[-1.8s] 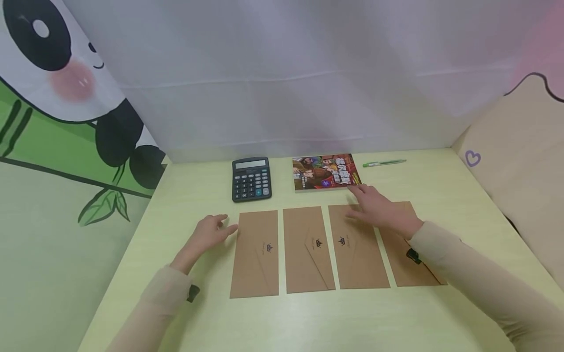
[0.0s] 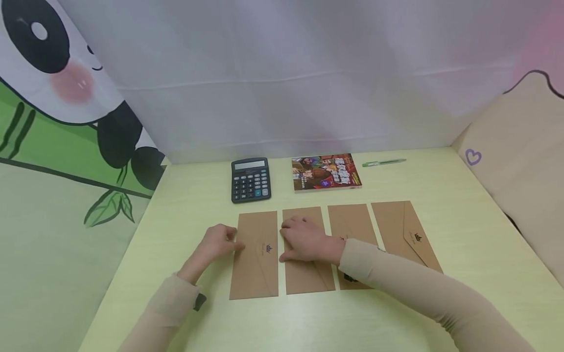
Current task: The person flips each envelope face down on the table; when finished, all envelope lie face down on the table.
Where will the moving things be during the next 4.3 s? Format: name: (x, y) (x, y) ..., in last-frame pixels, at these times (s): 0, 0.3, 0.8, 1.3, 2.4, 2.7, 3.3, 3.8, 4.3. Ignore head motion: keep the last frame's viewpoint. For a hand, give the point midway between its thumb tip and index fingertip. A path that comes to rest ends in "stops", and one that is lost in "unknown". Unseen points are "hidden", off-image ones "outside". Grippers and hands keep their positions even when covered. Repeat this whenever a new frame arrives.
left hand: (233, 238) (234, 239) (233, 240) (232, 239) (231, 236) (229, 234) (228, 227) (231, 224) (237, 222)
right hand: (273, 245) (272, 247) (270, 248) (269, 247) (269, 246) (269, 246) (268, 245) (261, 242) (259, 237)

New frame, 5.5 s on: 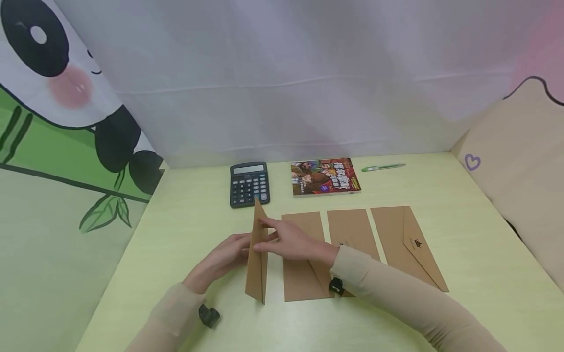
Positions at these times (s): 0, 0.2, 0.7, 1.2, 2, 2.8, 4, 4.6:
left hand: (256, 235) (256, 234) (253, 236) (250, 238) (234, 243) (231, 245) (230, 245) (248, 237)
right hand: (249, 230) (249, 229) (254, 226) (259, 220) (267, 228) (266, 240) (267, 248) (287, 230)

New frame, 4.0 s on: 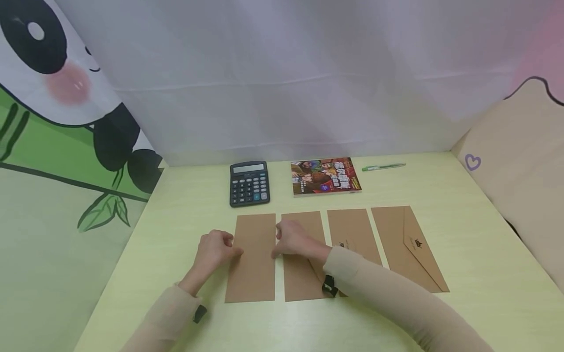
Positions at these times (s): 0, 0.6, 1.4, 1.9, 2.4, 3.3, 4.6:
left hand: (230, 244) (248, 237) (273, 247) (275, 251) stops
right hand: (267, 247) (288, 230) (313, 232) (318, 235) (317, 236) (315, 235) (314, 231)

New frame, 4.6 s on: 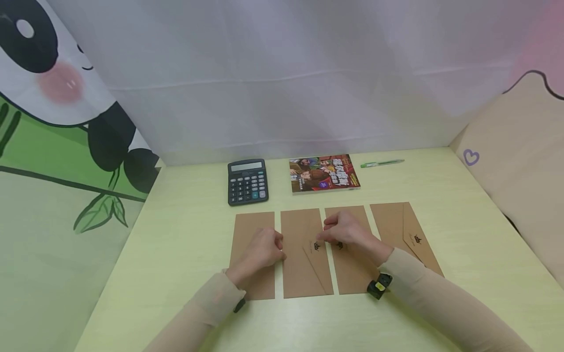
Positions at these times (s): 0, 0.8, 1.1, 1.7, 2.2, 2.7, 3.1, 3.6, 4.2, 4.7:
brown paper envelope: (304, 251) (305, 252) (307, 252) (305, 250) (303, 250) (301, 247) (300, 246) (300, 244) (299, 241) (297, 240)
left hand: (276, 253) (279, 253) (283, 250) (290, 237) (292, 236) (294, 232) (296, 231) (293, 227) (289, 224) (284, 224)
right hand: (313, 229) (314, 229) (317, 228) (315, 224) (308, 228) (298, 239) (296, 237) (294, 232) stops

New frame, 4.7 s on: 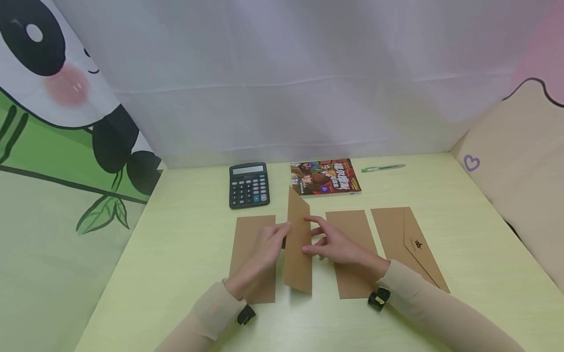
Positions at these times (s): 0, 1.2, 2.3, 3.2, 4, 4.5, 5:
brown paper envelope: (298, 242) (302, 247) (304, 254) stops
left hand: (285, 227) (277, 236) (277, 247) (277, 248) (276, 249) (294, 239) (317, 247)
right hand: (296, 232) (307, 239) (307, 244) (308, 247) (309, 245) (328, 235) (348, 233)

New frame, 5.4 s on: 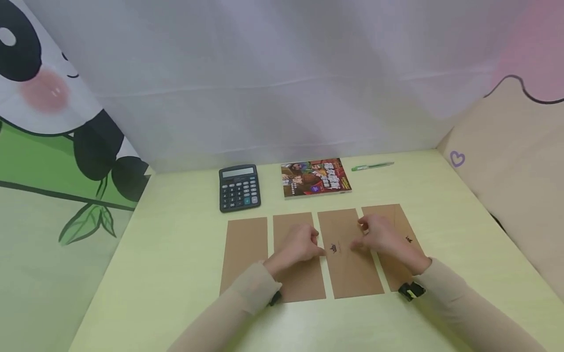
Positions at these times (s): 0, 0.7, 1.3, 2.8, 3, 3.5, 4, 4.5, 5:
left hand: (312, 250) (315, 255) (311, 253) (322, 250) (327, 248) (335, 243) (338, 237) (340, 229) (337, 227)
right hand: (346, 232) (348, 235) (350, 235) (359, 230) (358, 228) (354, 227) (346, 234) (343, 231) (337, 228)

